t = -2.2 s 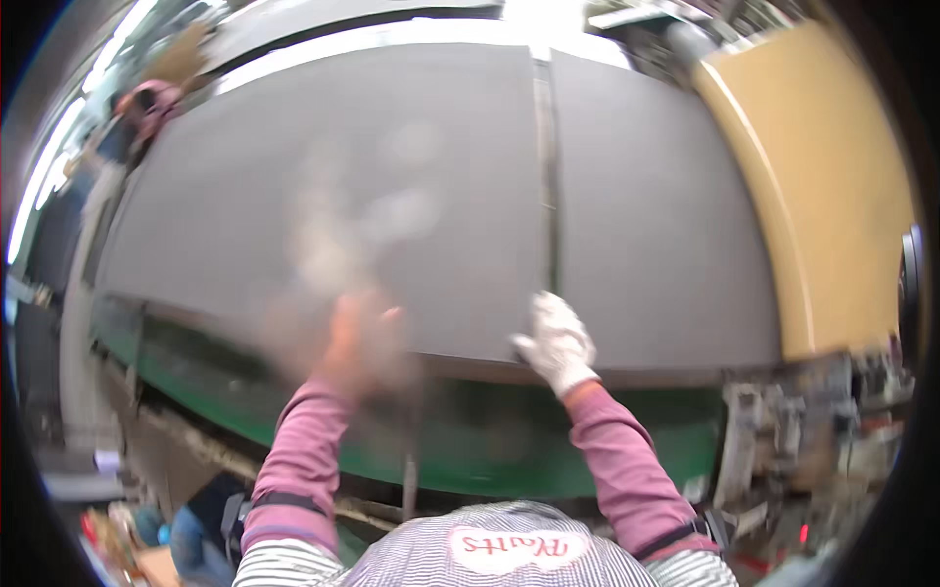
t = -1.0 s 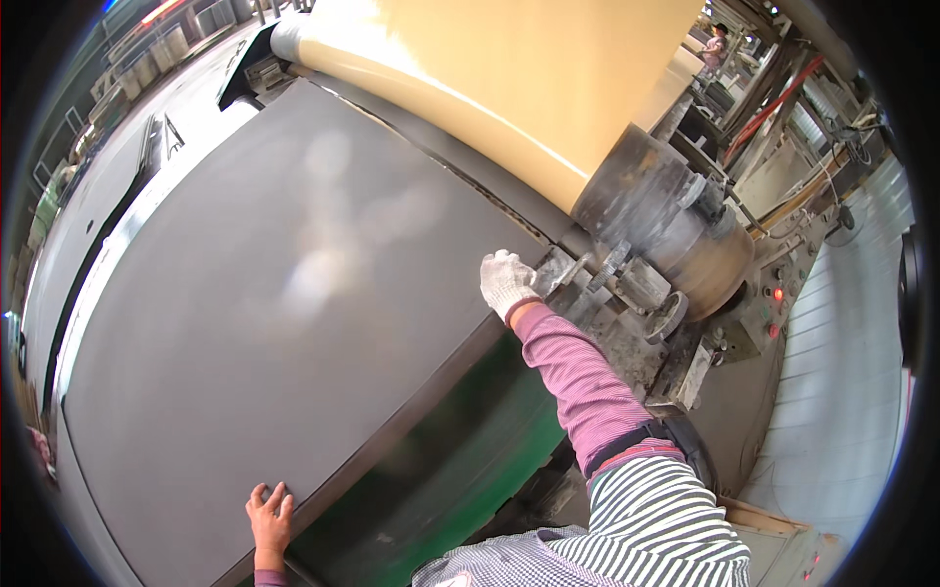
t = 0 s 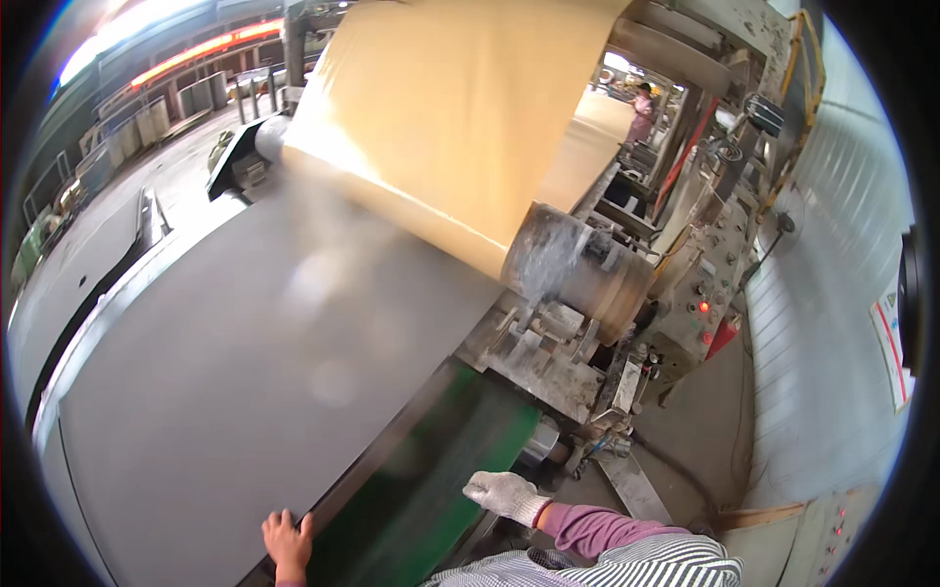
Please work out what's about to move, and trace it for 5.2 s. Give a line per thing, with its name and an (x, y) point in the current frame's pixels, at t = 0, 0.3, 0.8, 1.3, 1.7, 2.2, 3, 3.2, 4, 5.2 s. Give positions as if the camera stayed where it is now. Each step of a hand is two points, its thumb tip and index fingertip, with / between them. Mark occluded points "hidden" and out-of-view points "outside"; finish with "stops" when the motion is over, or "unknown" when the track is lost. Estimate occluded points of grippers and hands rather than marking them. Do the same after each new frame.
large grey sheet: hidden hidden hidden hidden (124, 503) (126, 523) (252, 381) (261, 373) (197, 445) (297, 311)
left hand: (308, 519)/(288, 515) (290, 523)/(287, 517) (264, 551)/(259, 544) (233, 524)/(214, 514) (244, 546)/(215, 536) (206, 576)/(197, 581) (261, 564)/(253, 552) (295, 539)/(283, 527) (280, 540)/(275, 544) (309, 512)/(301, 511)
right hand: (467, 491)/(474, 489) (460, 501)/(465, 496) (476, 495)/(481, 488) (472, 466)/(462, 454) (268, 510)/(252, 480) (351, 432)/(329, 408) (435, 354)/(437, 349) (432, 359)/(432, 356) (517, 520)/(525, 523) (495, 495)/(505, 492)

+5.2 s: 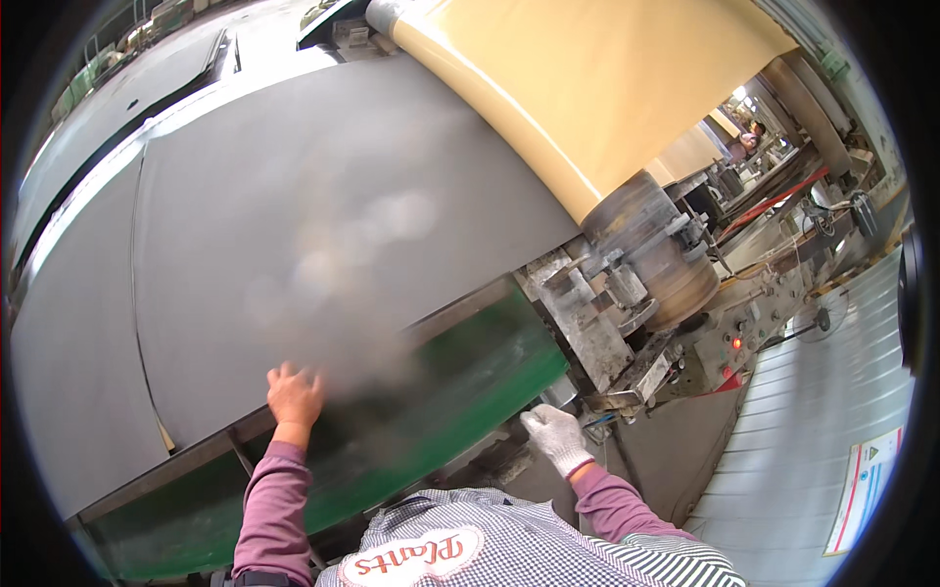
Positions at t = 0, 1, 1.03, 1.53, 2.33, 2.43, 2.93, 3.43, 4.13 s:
large grey sheet: (81, 338) (101, 359) (99, 364) (166, 280) (305, 222) (305, 222) (285, 224) (264, 262) (264, 262)
left hand: (322, 372)/(312, 368) (159, 424)/(148, 431) (161, 426)/(150, 433) (192, 449)/(182, 435) (275, 377)/(274, 360) (221, 386)/(227, 379) (268, 408)/(253, 406) (186, 439)/(183, 437) (302, 397)/(283, 390)
right hand: (524, 415)/(531, 416) (365, 331)/(356, 289) (371, 326)/(360, 284) (390, 303)/(411, 271) (424, 276)/(417, 257) (414, 293)/(411, 274) (457, 417)/(458, 425) (466, 424)/(470, 420) (486, 417)/(486, 417)

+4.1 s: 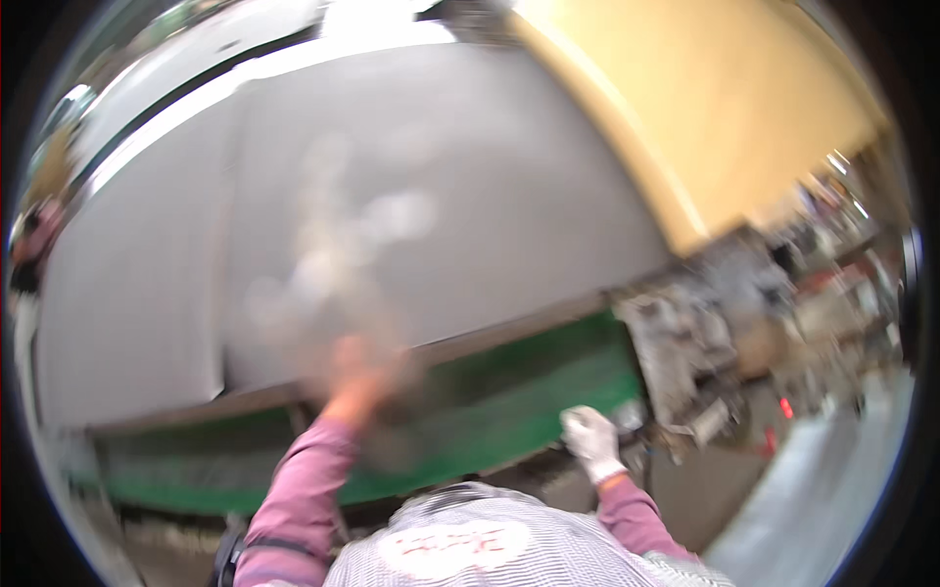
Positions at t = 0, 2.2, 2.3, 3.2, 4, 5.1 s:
large grey sheet: (139, 279) (488, 141) (488, 139) (432, 164) stops
large grey sheet: hidden (74, 257) (74, 257) (74, 257) (74, 257) (179, 235)
left hand: (404, 355)/(385, 343) (373, 334)/(370, 318) (381, 331)/(378, 315) (373, 329)/(362, 323) (379, 338)/(363, 324) (210, 359)/(199, 360)
right hand: (573, 419)/(571, 418) (589, 232)/(594, 215) (582, 226)/(584, 208) (521, 412)/(522, 408) (544, 420)/(543, 419) (462, 299)/(460, 261)

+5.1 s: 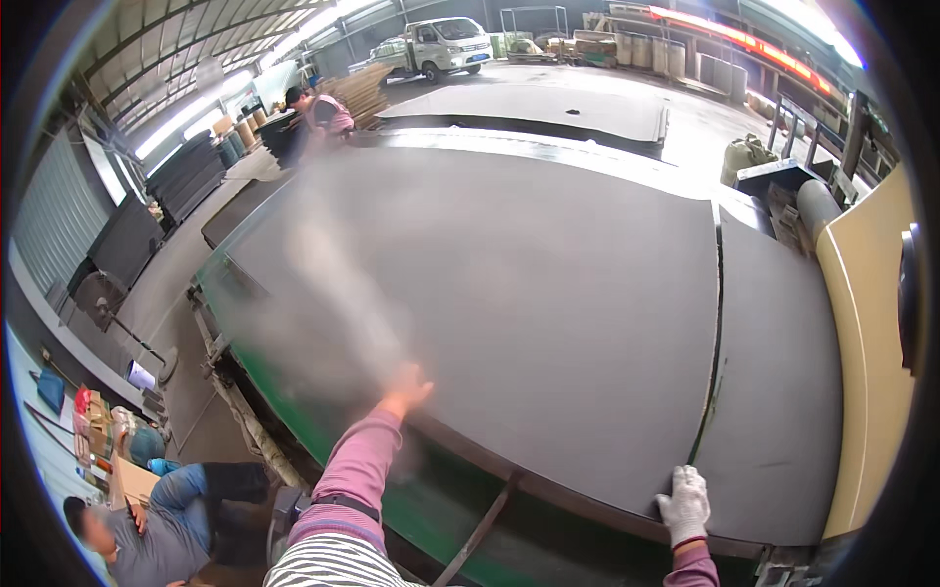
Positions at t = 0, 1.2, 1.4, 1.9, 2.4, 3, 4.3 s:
large grey sheet: (499, 286) (710, 392) (705, 403) (694, 376) (662, 383) (673, 380) (771, 405)
large grey sheet: hidden hidden hidden hidden (320, 277) (320, 277) (419, 245)
left hand: (431, 384)/(418, 374) (584, 495)/(595, 471) (595, 480)/(614, 474) (526, 399)/(495, 391) (494, 395)/(475, 391) (607, 495)/(587, 471) (414, 359)/(403, 333)
right hand: (661, 499)/(682, 469) (730, 558)/(742, 546) outside outside outside outside (582, 429)/(578, 432)

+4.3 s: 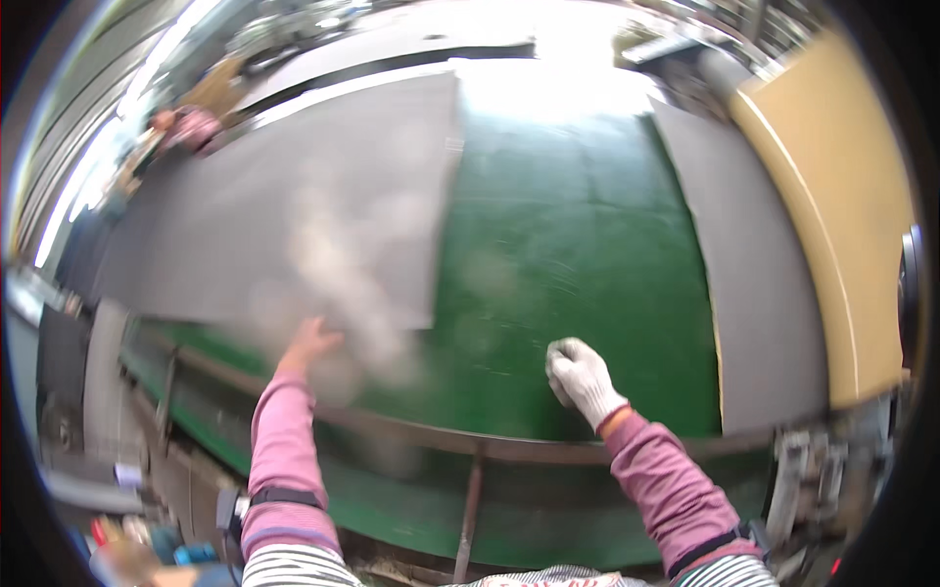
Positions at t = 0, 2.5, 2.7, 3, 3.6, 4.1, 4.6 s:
large grey sheet: (294, 213) (550, 305) stops
left hand: (343, 340)/(322, 317) (569, 575)/(565, 570) (549, 577)/(555, 564) (549, 568)/(557, 555) (556, 584)/(563, 573) outside/(567, 584) outside/(548, 583)
right hand: (552, 354)/(549, 358) (654, 540)/(657, 531) (639, 574)/(642, 567) outside outside outside outside

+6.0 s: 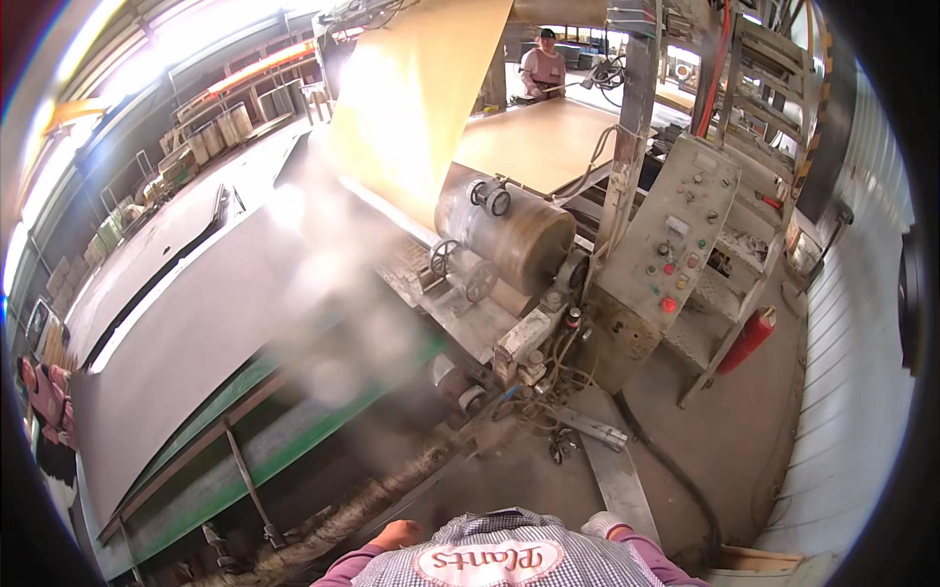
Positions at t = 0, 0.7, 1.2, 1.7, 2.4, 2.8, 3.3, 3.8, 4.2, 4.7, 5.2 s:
left hand: (420, 540)/(419, 530) (423, 546)/(422, 533) (420, 536)/(421, 528) (441, 533)/(440, 524) (436, 547)/(431, 535) (440, 545)/(438, 536) (423, 545)/(420, 539) (434, 447)/(429, 438) (415, 391)/(415, 384) (418, 396)/(420, 389) (413, 425)/(409, 416)
right hand: (583, 532)/(589, 533) (582, 526)/(589, 528) (595, 523)/(598, 522) (587, 502)/(591, 503) (502, 450)/(506, 449) (505, 453)/(510, 452) (568, 498)/(573, 499) (578, 537)/(583, 540) (572, 521)/(574, 524) (657, 325)/(662, 328) (655, 253)/(657, 259)

